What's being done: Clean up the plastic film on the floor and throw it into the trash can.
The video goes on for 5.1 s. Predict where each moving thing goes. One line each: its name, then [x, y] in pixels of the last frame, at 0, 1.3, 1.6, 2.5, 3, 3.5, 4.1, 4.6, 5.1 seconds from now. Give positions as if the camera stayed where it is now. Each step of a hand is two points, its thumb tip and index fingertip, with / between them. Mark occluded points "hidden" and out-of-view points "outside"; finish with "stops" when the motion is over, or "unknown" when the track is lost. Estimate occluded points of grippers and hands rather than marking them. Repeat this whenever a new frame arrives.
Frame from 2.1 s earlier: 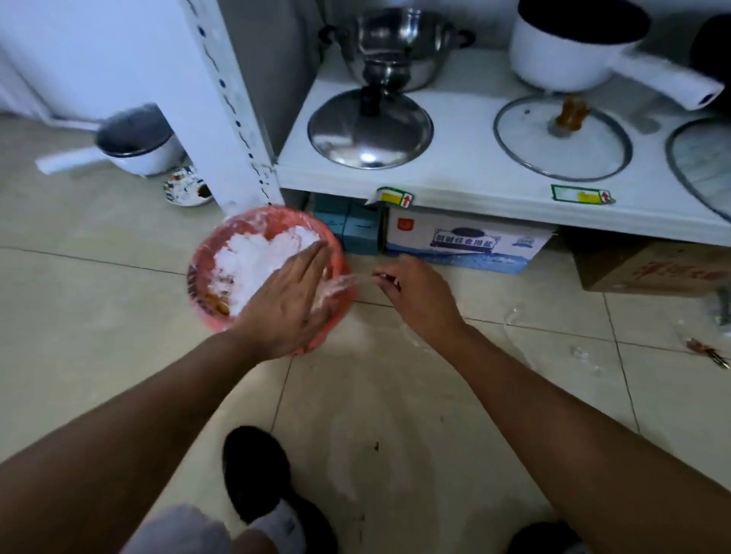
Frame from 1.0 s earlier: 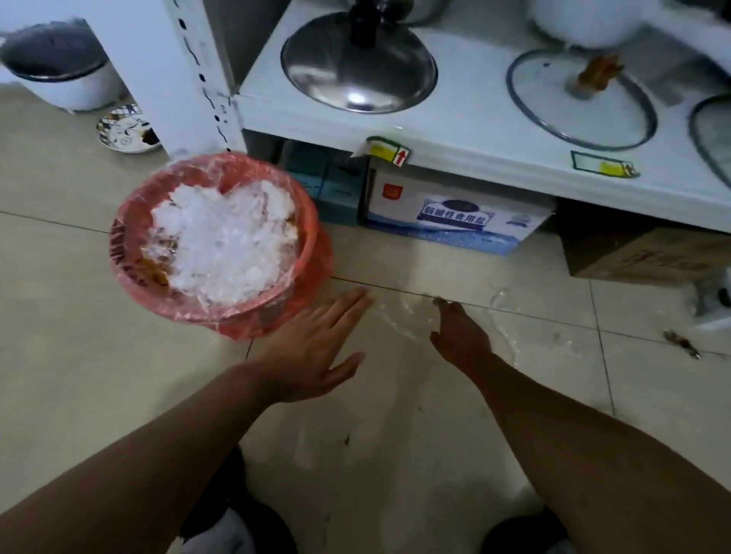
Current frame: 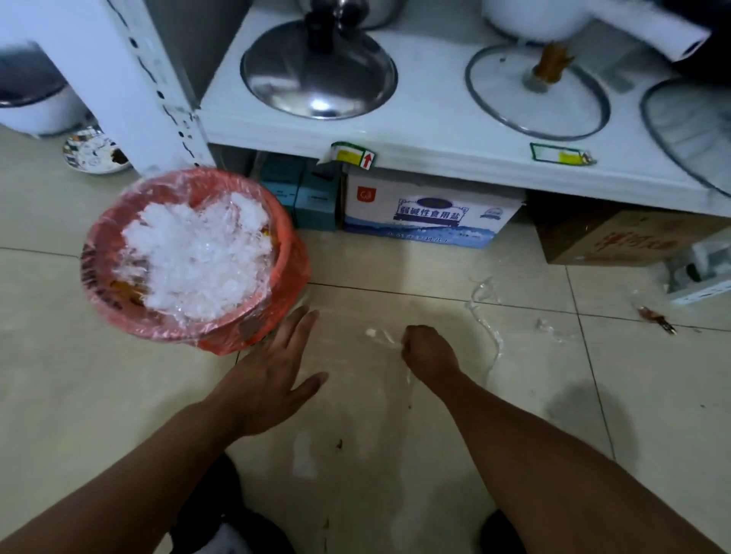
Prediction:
clear plastic film piece: [387, 339] [191, 256] hidden hidden hidden hidden hidden hidden hidden
small clear plastic film piece: hidden hidden hidden [568, 409] [528, 336] [241, 227] [153, 261] hidden hidden
left hand: [330, 372]/[316, 307] [182, 341]/[157, 265] [361, 301]/[345, 238] [443, 370]/[438, 330] [427, 334]/[420, 278] [109, 349]/[28, 243] [86, 347]/[28, 255] [281, 321]/[242, 238] [445, 375]/[419, 319]
right hand: [409, 346]/[407, 343] [251, 271]/[246, 243] [401, 325]/[401, 298] [570, 420]/[561, 423] [526, 368]/[525, 363] [249, 235]/[248, 229] [162, 276]/[159, 252] [338, 288]/[328, 274] [506, 360]/[510, 341]

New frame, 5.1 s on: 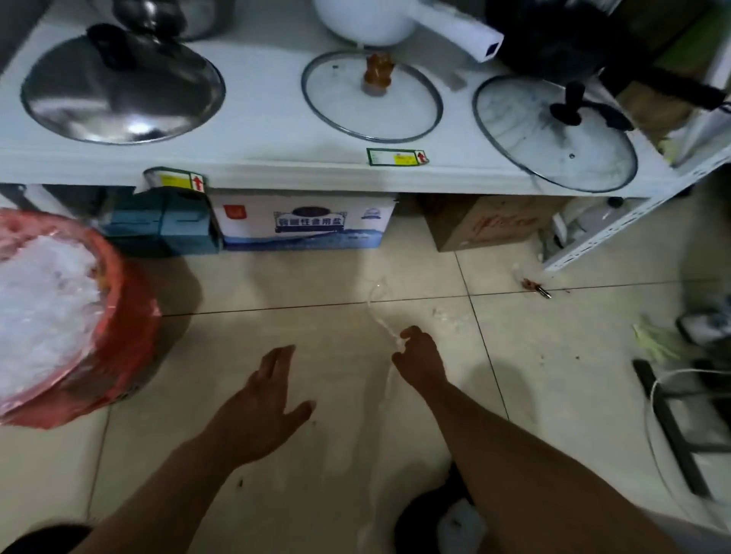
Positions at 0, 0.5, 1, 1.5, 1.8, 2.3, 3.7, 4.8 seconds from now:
long twisted plastic film strip: [395, 338] [382, 346] [331, 309] outside outside hidden hidden hidden
crumpled clear plastic film scrap: [448, 318] [448, 318] [448, 318] [448, 318] [448, 318] [448, 318] [420, 328] outside
left hand: [315, 395]/[288, 340] [317, 388]/[295, 339] [242, 362]/[207, 290] outside outside outside [303, 375]/[284, 324] outside
right hand: [396, 358]/[400, 338] [390, 350]/[385, 348] [328, 301]/[330, 312] outside outside outside [421, 332]/[415, 335] outside

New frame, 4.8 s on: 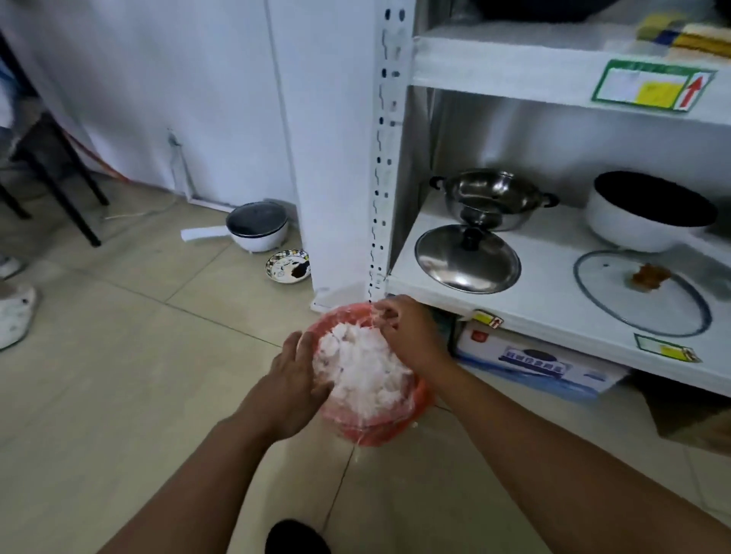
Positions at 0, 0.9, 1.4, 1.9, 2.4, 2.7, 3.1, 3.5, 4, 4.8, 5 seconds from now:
small clear plastic film scrap: [584, 446] [584, 446] [584, 446] [577, 436] [547, 415] [429, 358] [356, 336] hidden hidden hidden hidden
left hand: [330, 381]/[310, 329] [379, 373]/[349, 323] [549, 481]/[523, 423] [530, 471]/[513, 425] [493, 424]/[482, 372] [361, 391]/[346, 347] [322, 379]/[301, 340] [339, 373]/[321, 332] [534, 419]/[526, 361] [662, 490]/[653, 451] [664, 501]/[655, 462]
right hand: [377, 318]/[374, 307] [420, 375]/[427, 318] [620, 496]/[608, 446] [588, 462]/[576, 436] [553, 429]/[552, 426] [433, 364]/[428, 359] [368, 343]/[356, 335] [375, 369]/[356, 345] [630, 464]/[611, 426] outside outside

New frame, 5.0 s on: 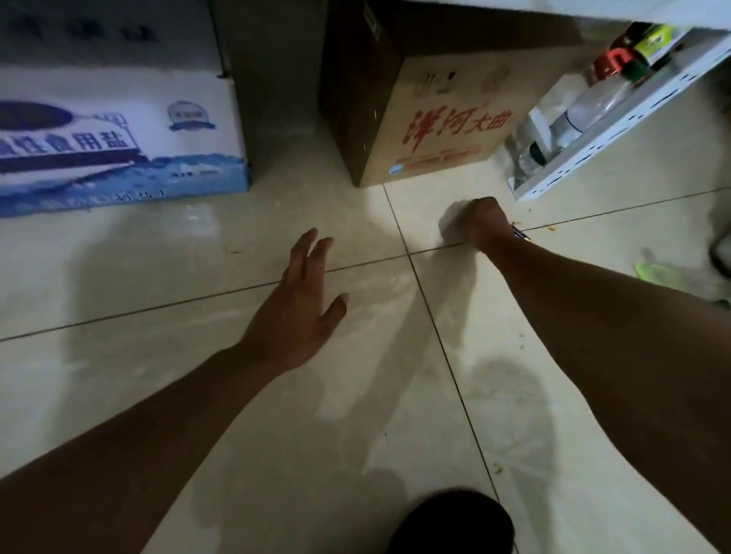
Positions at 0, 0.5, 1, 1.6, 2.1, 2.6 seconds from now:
tiny clear plastic film scrap: [471, 211] [322, 99] hidden hidden hidden hidden
left hand: [346, 295]/[330, 239] [26, 269]/outside unknown
right hand: [459, 219]/[465, 220] [361, 189]/[337, 117] unknown

